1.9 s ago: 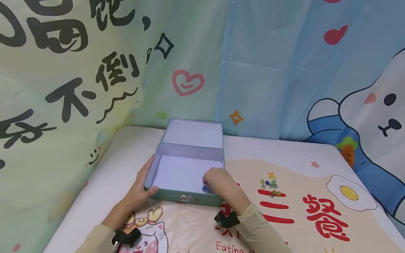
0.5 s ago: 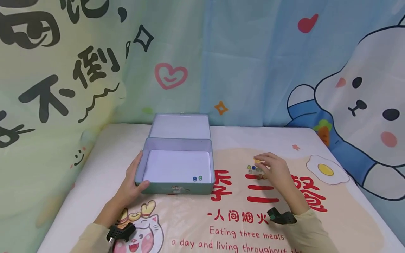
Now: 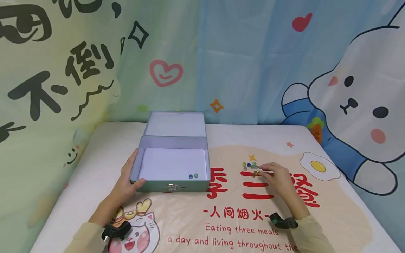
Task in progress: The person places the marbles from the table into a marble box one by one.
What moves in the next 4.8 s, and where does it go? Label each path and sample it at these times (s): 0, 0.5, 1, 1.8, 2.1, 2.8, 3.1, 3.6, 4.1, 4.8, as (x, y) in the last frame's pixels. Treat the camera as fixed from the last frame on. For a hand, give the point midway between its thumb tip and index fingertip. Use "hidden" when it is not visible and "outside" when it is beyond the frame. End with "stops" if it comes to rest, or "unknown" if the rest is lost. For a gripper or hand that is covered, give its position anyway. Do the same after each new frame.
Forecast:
yellow-green glass marble: (259, 173) (259, 173) (259, 172) (258, 173) (258, 172) (259, 170) (258, 168) (252, 163) (244, 162) (232, 160)
right hand: (262, 169) (262, 171) (262, 171) (261, 172) (260, 172) (261, 169) (260, 166) (255, 163) (247, 162) (235, 160)

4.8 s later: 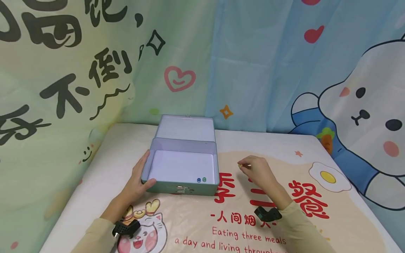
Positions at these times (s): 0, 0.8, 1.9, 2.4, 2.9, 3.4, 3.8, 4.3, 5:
yellow-green glass marble: (240, 165) (228, 157) (207, 150) (200, 148) (191, 150) (182, 152) (183, 153) (181, 157) (182, 161)
right hand: (243, 165) (230, 157) (211, 150) (204, 148) (195, 151) (186, 153) (187, 153) (186, 156) (188, 160)

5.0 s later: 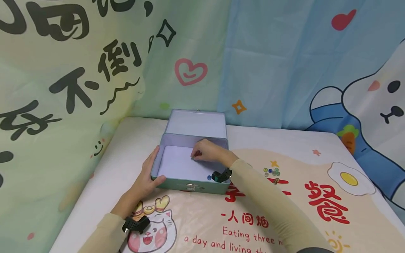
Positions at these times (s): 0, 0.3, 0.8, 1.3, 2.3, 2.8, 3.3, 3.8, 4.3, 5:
right hand: (198, 157) (198, 158) (197, 156) (197, 148) (257, 141) (270, 143) (282, 147) (283, 156) (280, 163) (277, 167)

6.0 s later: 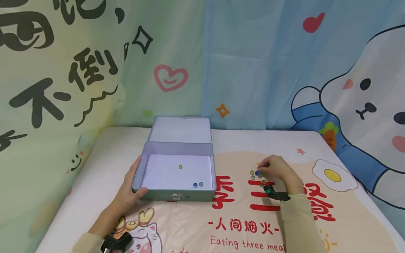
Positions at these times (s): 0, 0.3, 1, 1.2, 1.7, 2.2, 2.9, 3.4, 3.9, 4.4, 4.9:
green glass marble: (259, 170) (258, 169) (257, 169) (257, 169) (257, 168) (256, 167) (255, 162) (253, 160) (250, 159) (246, 157) (239, 157)
right hand: (261, 168) (260, 168) (259, 168) (259, 168) (259, 169) (258, 167) (258, 162) (256, 160) (253, 159) (250, 157) (242, 157)

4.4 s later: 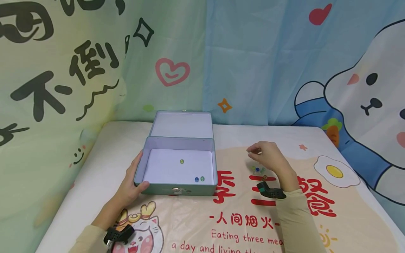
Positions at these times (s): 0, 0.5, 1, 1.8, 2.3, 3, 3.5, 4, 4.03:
green glass marble: (248, 153) (240, 152) (231, 156) (222, 158) (216, 161) (211, 163) (205, 168) (201, 165) (201, 165)
right hand: (252, 153) (244, 153) (234, 155) (225, 159) (220, 162) (215, 164) (209, 168) (206, 166) (205, 166)

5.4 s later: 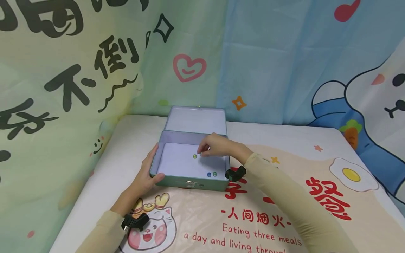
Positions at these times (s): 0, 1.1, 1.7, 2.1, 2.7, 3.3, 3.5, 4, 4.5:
right hand: (205, 154) (204, 152) (205, 155) (205, 155) (203, 152) (203, 143) (210, 143) (228, 144) (244, 142)

